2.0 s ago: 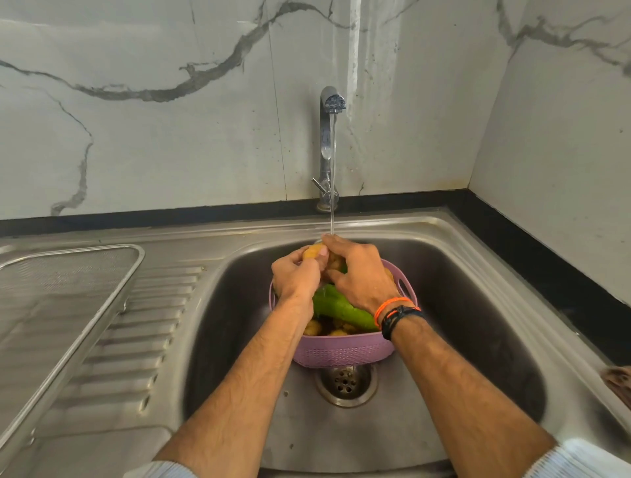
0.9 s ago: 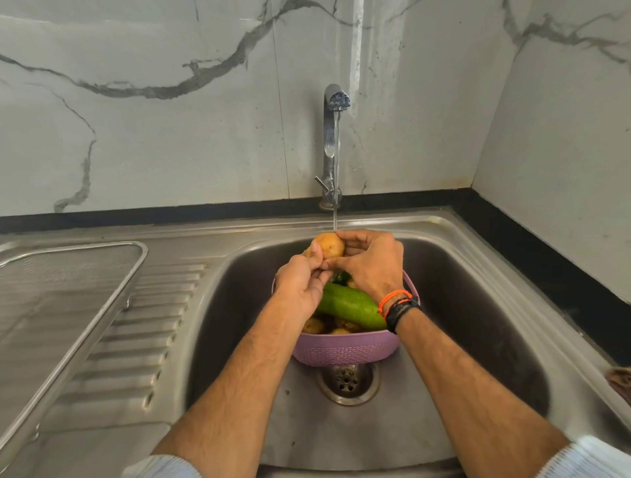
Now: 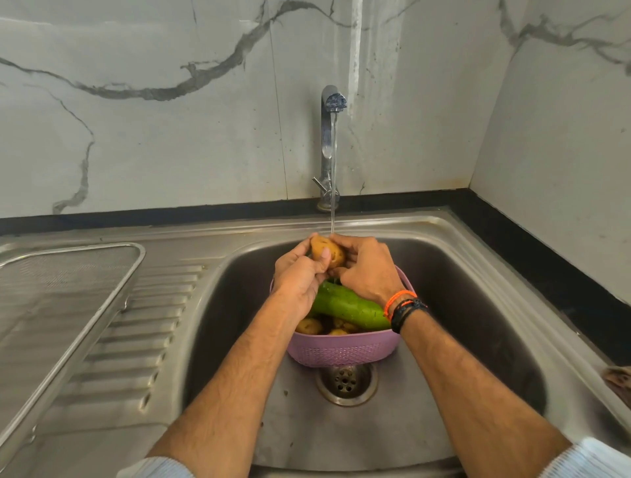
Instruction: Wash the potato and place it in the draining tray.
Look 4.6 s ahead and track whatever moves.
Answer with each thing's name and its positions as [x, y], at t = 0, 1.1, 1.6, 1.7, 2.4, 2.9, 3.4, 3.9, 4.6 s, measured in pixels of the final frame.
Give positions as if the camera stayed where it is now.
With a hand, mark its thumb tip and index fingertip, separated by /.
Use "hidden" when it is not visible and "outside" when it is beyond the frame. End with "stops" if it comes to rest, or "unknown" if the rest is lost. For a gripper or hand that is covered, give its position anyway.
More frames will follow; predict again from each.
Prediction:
left hand: [330, 256]/[320, 238] [330, 266]/[323, 235] [333, 270]/[325, 235] [334, 268]/[325, 234] [342, 255]/[331, 231] [318, 250]/[323, 242] [315, 254]/[322, 244] [315, 253]/[320, 244] [325, 247]/[321, 240]
right hand: [329, 275]/[328, 236] [324, 270]/[332, 228] [331, 270]/[328, 230] [330, 269]/[328, 235] [326, 267]/[326, 233] [313, 275]/[328, 227] [312, 271]/[332, 229] [315, 269]/[333, 232] [318, 269]/[333, 234]

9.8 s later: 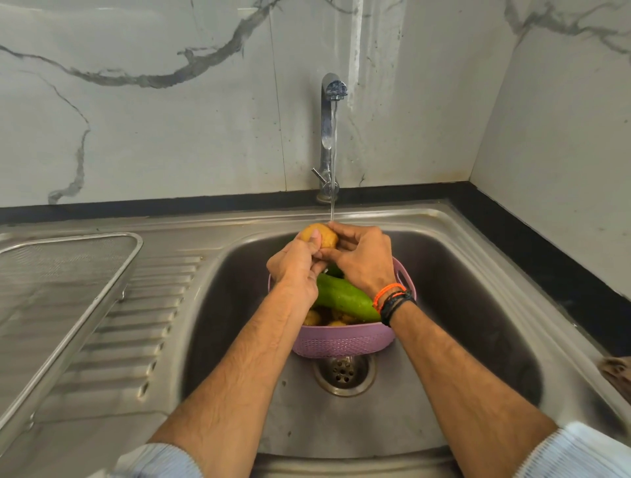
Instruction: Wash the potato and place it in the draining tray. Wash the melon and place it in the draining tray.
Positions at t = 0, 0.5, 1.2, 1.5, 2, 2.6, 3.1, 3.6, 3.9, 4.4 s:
yellow potato: [317, 238] [324, 240] [262, 318] [241, 249] [227, 299] [26, 376] [41, 359] stops
left hand: [323, 240]/[317, 237] [325, 240]/[323, 232] [281, 340]/[269, 300] [270, 278]/[241, 231] [261, 334]/[236, 277] outside [17, 384]/[9, 336] [217, 306]/[207, 277] [295, 317]/[285, 293] [318, 297]/[311, 281]
right hand: [315, 252]/[329, 225] [337, 246]/[341, 233] [313, 342]/[308, 324] [303, 345]/[304, 324] [278, 335]/[282, 308] [49, 361]/[68, 311] [77, 343]/[75, 312] [283, 292]/[279, 274] [356, 305]/[351, 288] [330, 310]/[343, 281]

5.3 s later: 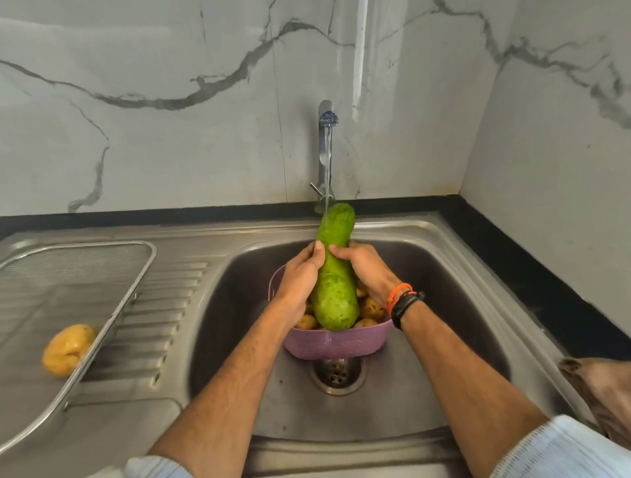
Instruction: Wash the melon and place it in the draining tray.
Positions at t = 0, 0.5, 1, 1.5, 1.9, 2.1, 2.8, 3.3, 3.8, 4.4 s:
long light-green melon (bottle gourd): [335, 268] [328, 280] [331, 281] [324, 283] [325, 288] [322, 282] [328, 287] [322, 294] stops
left hand: [323, 244]/[331, 245] [323, 252]/[325, 239] [324, 256]/[330, 242] [323, 255]/[323, 243] [322, 260]/[318, 245] [316, 259]/[315, 243] [315, 251]/[313, 246] [319, 257]/[311, 240] stops
right hand: [326, 249]/[324, 250] [315, 235]/[336, 224] [316, 239]/[343, 228] [306, 239]/[329, 230] [309, 237]/[334, 227] [304, 250]/[328, 235] [317, 246]/[337, 230] [316, 242]/[330, 228] [317, 242]/[333, 225] [320, 235]/[333, 222]

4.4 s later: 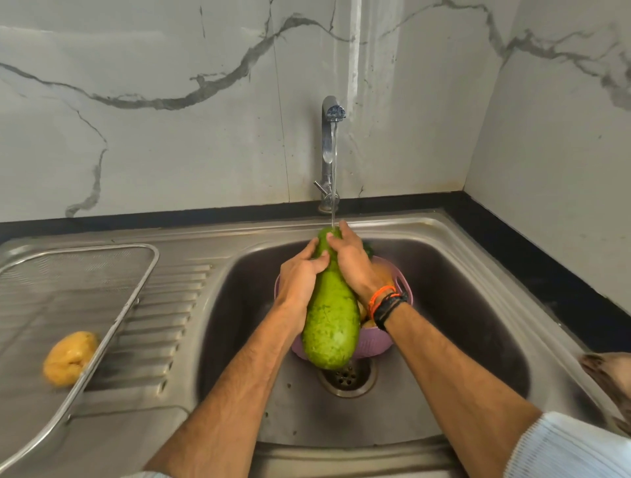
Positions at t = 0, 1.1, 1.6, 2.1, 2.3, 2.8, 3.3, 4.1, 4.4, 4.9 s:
long light-green melon (bottle gourd): [331, 297] [330, 301] [325, 291] [321, 299] [322, 297] [324, 301] [318, 298] [321, 299] [336, 300] [329, 293]
left hand: [332, 257]/[320, 240] [342, 265]/[327, 238] [338, 248]/[324, 240] [338, 255]/[315, 242] [331, 259]/[318, 242] [340, 260]/[318, 244] [329, 260]/[314, 242] [326, 265]/[315, 243] [324, 269]/[315, 241] [331, 260]/[311, 240]
right hand: [328, 234]/[340, 220] [328, 239]/[343, 224] [331, 237]/[337, 224] [325, 243]/[329, 228] [327, 248]/[333, 229] [328, 239]/[333, 224] [320, 250]/[324, 231] [316, 246]/[328, 228] [316, 249]/[331, 228] [324, 241]/[340, 224]

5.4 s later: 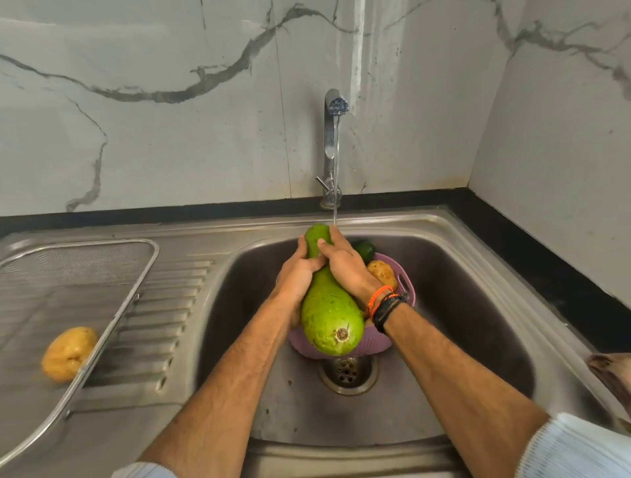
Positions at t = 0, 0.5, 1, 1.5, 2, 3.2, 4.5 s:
long light-green melon (bottle gourd): [328, 291] [332, 292] [326, 294] [333, 293] [332, 287] [338, 303] [340, 296]
left hand: [333, 254]/[309, 231] [337, 257]/[320, 235] [332, 259]/[312, 236] [315, 262]/[315, 235] [317, 245]/[320, 238] [331, 254]/[322, 236] [316, 256]/[311, 237]
right hand: [320, 242]/[332, 224] [330, 234]/[343, 217] [319, 241]/[330, 223] [306, 246]/[335, 222] [324, 239]/[331, 231] [325, 235]/[338, 221] [324, 238]/[339, 224]

